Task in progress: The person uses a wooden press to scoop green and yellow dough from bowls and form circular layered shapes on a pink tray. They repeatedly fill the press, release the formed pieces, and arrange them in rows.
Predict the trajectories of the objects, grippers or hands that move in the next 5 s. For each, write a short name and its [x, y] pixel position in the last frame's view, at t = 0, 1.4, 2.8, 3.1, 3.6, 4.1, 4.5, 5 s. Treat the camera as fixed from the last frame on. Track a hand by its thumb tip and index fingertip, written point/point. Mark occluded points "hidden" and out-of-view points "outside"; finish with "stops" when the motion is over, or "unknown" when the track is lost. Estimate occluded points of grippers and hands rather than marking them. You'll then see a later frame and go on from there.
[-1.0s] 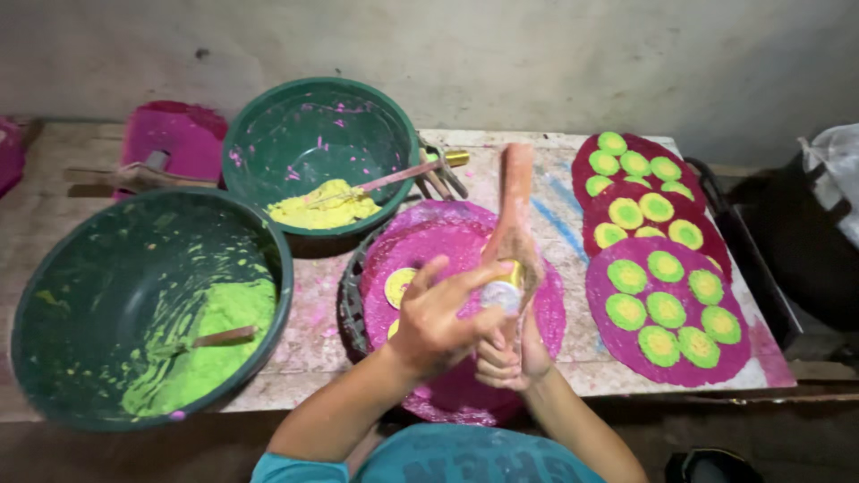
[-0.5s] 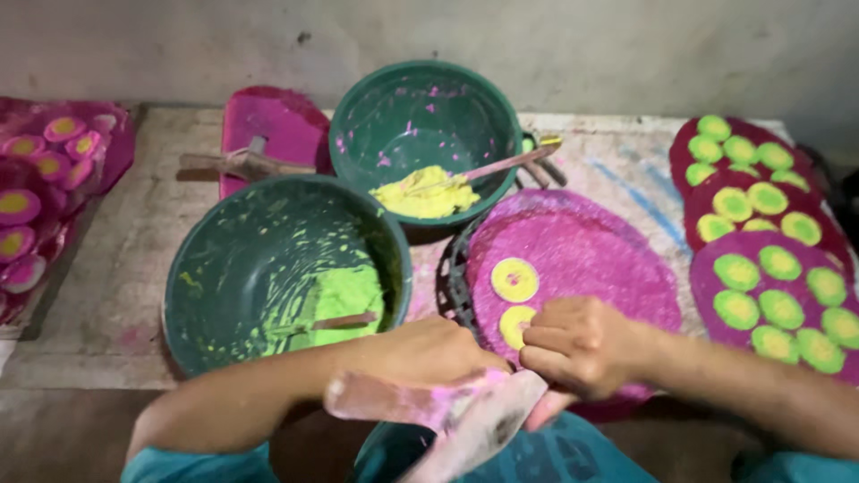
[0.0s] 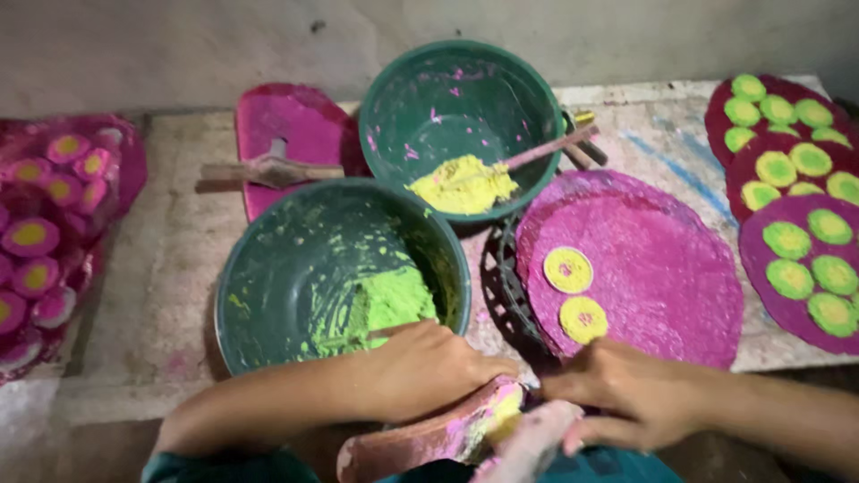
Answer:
wooden dough press: [490, 429] [471, 287] [463, 248] [480, 265] [488, 264] [442, 221] [425, 212] [390, 195]
round yellow dough piece: [568, 270] [568, 270] [568, 270] hidden hidden hidden [607, 243] [616, 242]
thin white ring: hidden [533, 276] hidden hidden hidden [620, 249] stops
left hand: [488, 391]/[507, 379] [460, 332]/[470, 320] [469, 252]/[457, 206] [481, 253]/[479, 204] [481, 255]/[480, 202] [460, 218]/[449, 176] [440, 206]/[425, 168] [425, 208]/[404, 171]
right hand: [562, 450]/[567, 415] [528, 293]/[541, 292] [659, 271]/[664, 258] [547, 225]/[544, 213] [523, 229]/[528, 232] [566, 270]/[567, 255] [597, 253]/[604, 239] [626, 241]/[635, 229]

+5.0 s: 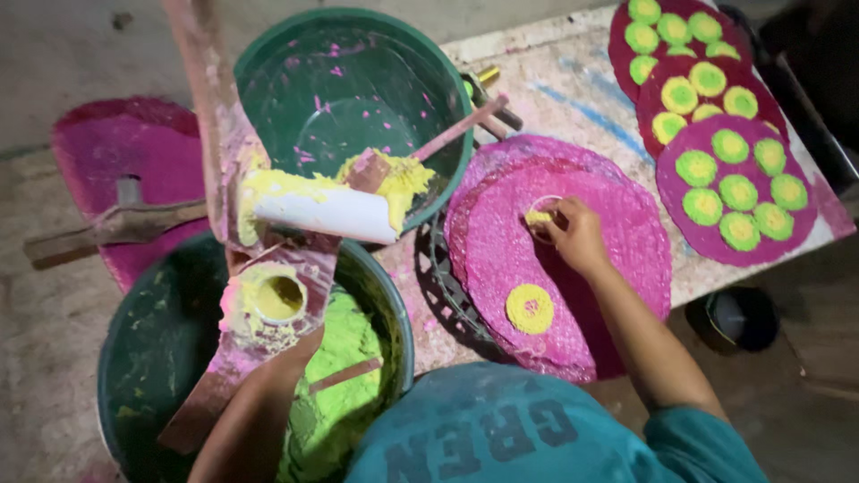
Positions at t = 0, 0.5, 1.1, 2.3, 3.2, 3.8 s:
wooden dough press: [272, 262] [163, 227] [158, 242] [341, 293] [291, 157] [267, 137]
long wooden spatula with yellow dough: [446, 137] [446, 137] [446, 137] hidden [430, 250] [402, 243]
left hand: [321, 263]/[283, 228] [231, 248]/[211, 233] [170, 265]/[209, 190] [355, 279]/[324, 253] [306, 170]/[281, 156] [296, 159]/[294, 153]
right hand: [547, 216]/[553, 202] [536, 215]/[540, 208] [424, 219]/[391, 195] [390, 243]/[349, 220] [474, 287]/[437, 251] [410, 257]/[401, 263]

